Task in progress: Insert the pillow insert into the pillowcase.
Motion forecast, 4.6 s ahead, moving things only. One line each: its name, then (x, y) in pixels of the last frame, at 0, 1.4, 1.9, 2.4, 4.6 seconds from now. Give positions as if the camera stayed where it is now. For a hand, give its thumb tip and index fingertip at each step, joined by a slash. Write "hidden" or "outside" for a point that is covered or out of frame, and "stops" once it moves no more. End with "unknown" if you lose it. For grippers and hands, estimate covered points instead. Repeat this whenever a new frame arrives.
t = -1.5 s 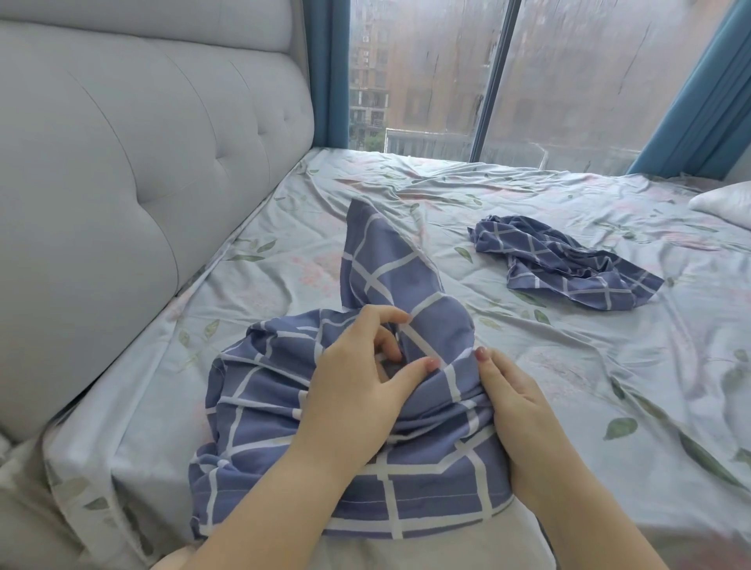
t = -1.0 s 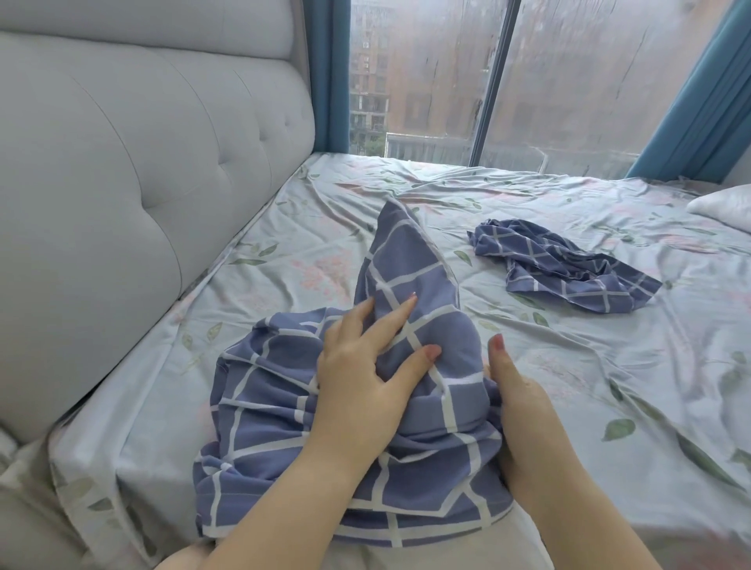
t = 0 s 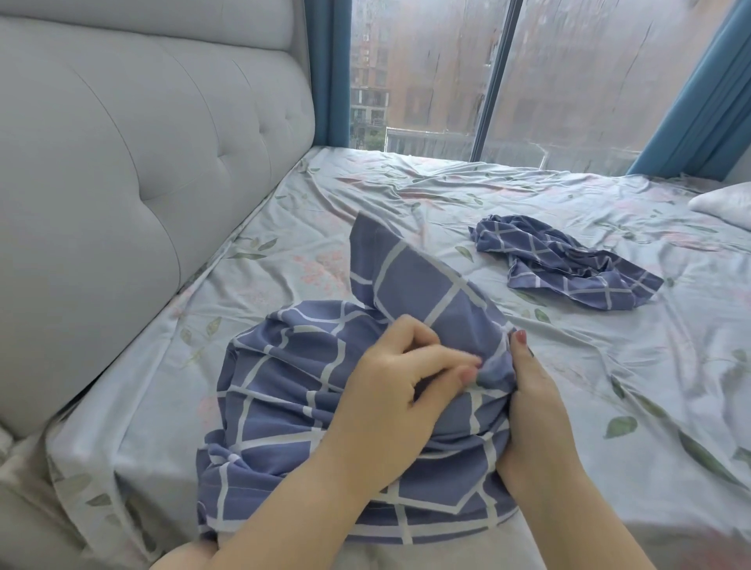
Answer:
blue checked pillowcase: (329, 400) (382, 409) (367, 405) (382, 370) hidden
white pillow insert: (428, 557) (406, 550) (393, 563) outside hidden
left hand: (468, 357)/(475, 348) (390, 346)/(368, 365) (275, 422)/(267, 432) (267, 424)/(250, 370) unknown
right hand: (516, 326)/(467, 333) (501, 323)/(475, 360) (464, 378)/(469, 421) (527, 418)/(522, 357) unknown

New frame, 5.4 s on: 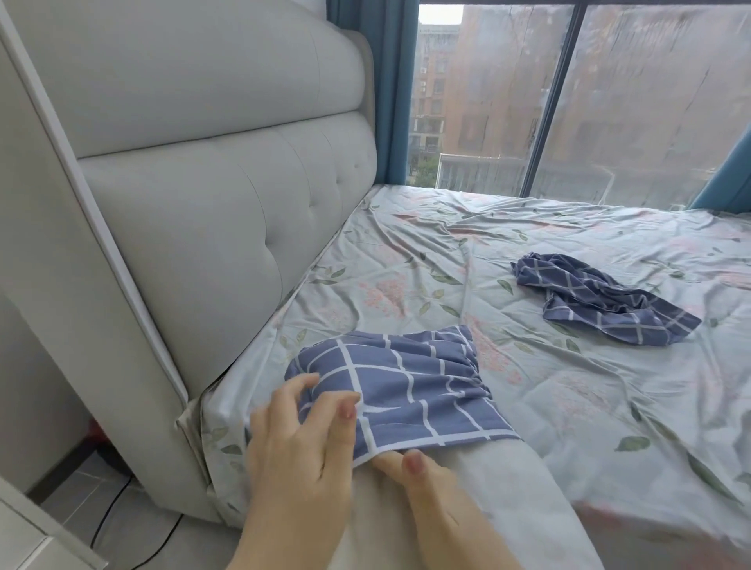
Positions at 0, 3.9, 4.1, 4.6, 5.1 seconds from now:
blue checked pillowcase: (399, 388) (408, 327) (406, 328) (405, 337) (374, 340)
white pillow insert: (493, 499) (454, 424) (455, 426) (448, 434) (438, 444)
left hand: (352, 408)/(374, 406) (462, 331)/(445, 358) (470, 333)/(454, 361) (489, 346)/(473, 382) (437, 336)/(423, 348)

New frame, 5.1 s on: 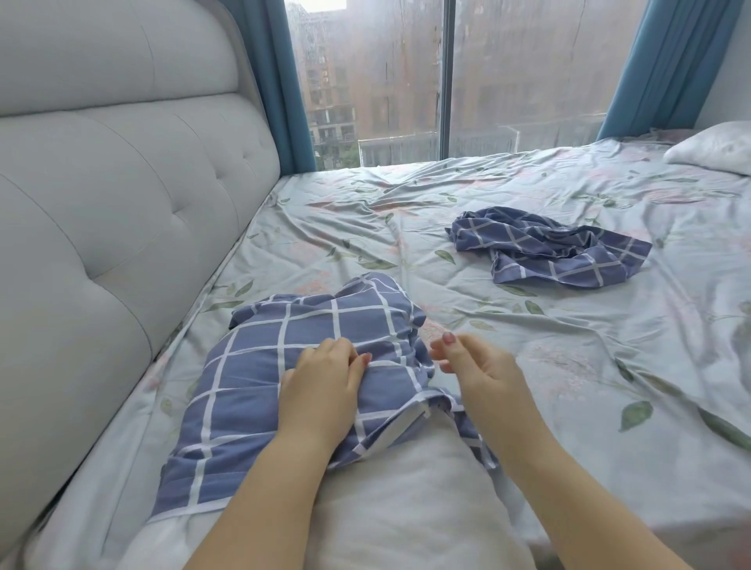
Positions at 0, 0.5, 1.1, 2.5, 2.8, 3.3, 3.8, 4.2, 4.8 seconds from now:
blue checked pillowcase: (276, 382) (295, 371) (310, 369) (283, 390) (284, 390) (301, 389) (287, 391) (292, 392) (277, 390)
white pillow insert: (399, 511) (391, 518) (392, 523) (393, 526) (391, 526) (398, 525) (390, 525) (395, 527) (380, 529)
left hand: (365, 349)/(352, 370) (380, 353)/(361, 392) (393, 369)/(362, 408) (377, 342)/(386, 349) (390, 353)/(393, 353) (410, 366)/(417, 376) (377, 339)/(387, 333) (388, 351)/(391, 318) (375, 352)/(385, 323)
right hand: (445, 331)/(429, 359) (414, 345)/(396, 345) (431, 358)/(418, 328) (415, 350)/(414, 355) (416, 351)/(417, 357) (427, 340)/(419, 370) (422, 355)/(412, 375) (422, 367)/(415, 371) (424, 332)/(419, 332)

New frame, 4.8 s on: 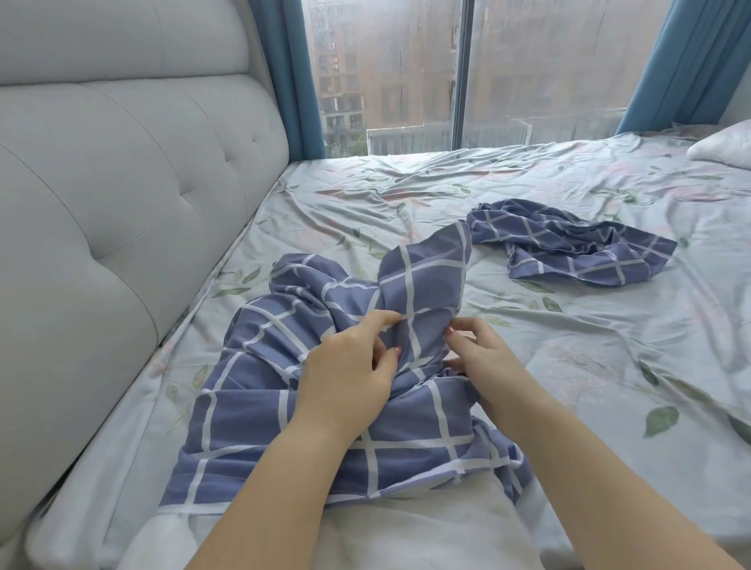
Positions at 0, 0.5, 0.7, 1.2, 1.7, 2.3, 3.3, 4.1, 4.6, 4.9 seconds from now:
blue checked pillowcase: (287, 382) (380, 407) (376, 395) (374, 390) (372, 389) (374, 384) (391, 392) (370, 380) (355, 373) (361, 378)
left hand: (392, 345)/(403, 315) (421, 337)/(379, 284) (397, 333)/(385, 308) (379, 322)/(385, 327) (370, 319)/(379, 323) (367, 315)/(367, 335) (409, 340)/(377, 336) (372, 300)/(352, 273) (324, 288)/(343, 304) (343, 292)/(342, 280)
right hand: (442, 326)/(437, 326) (425, 338)/(414, 328) (428, 335)/(423, 326) (424, 335)/(409, 333) (423, 343)/(409, 333) (424, 331)/(409, 344) (445, 315)/(428, 331) (406, 344)/(399, 331) (487, 263)/(442, 276) unknown

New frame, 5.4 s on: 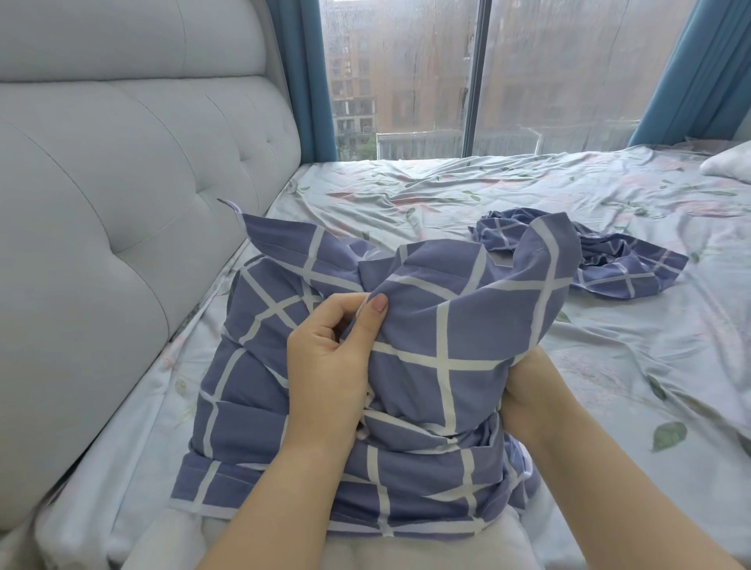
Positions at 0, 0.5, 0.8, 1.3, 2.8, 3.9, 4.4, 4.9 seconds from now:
blue checked pillowcase: (381, 382) (375, 383) (395, 384) (377, 381) (355, 381) (374, 396) stops
white pillow insert: (405, 554) (399, 553) (416, 549) (407, 545) (391, 544) stops
left hand: (381, 296)/(389, 308) (342, 291)/(346, 293) (406, 303)/(392, 300) (362, 298)/(351, 301) (335, 269)/(349, 303) (428, 329)/(394, 299) (428, 334)/(406, 293) (410, 328)/(404, 316)
right hand: (483, 336)/(461, 323) (461, 321)/(443, 317) (532, 277)/(443, 280) (442, 304)/(426, 293) (405, 361)/(411, 326) (409, 384)/(408, 332) (426, 327)/(412, 337) (434, 329)/(420, 337)

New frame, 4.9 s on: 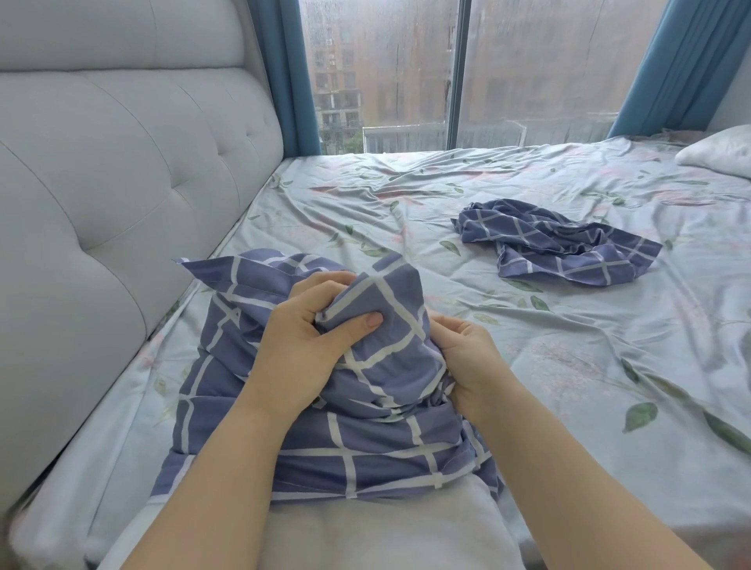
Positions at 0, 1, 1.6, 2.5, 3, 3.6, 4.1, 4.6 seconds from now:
blue checked pillowcase: (346, 388) (344, 366) (332, 363) (415, 327) (405, 337) (407, 335) (384, 337) (388, 348)
white pillow insert: (370, 535) (361, 513) (352, 529) (367, 495) (380, 511) (401, 531) (408, 517) (380, 521)
left hand: (384, 318)/(378, 306) (272, 330)/(234, 330) (204, 384)/(227, 375) (309, 349)/(345, 362) (307, 340)/(329, 347) (319, 345)/(346, 369) (316, 349)/(340, 400) (296, 323)/(291, 387)
right hand: (411, 319)/(398, 327) (409, 347)/(421, 337) (456, 294)/(423, 319) (368, 390)/(359, 365) (373, 370)/(391, 403) (362, 385)/(403, 437) (407, 337)/(391, 369) (334, 442)/(342, 466)

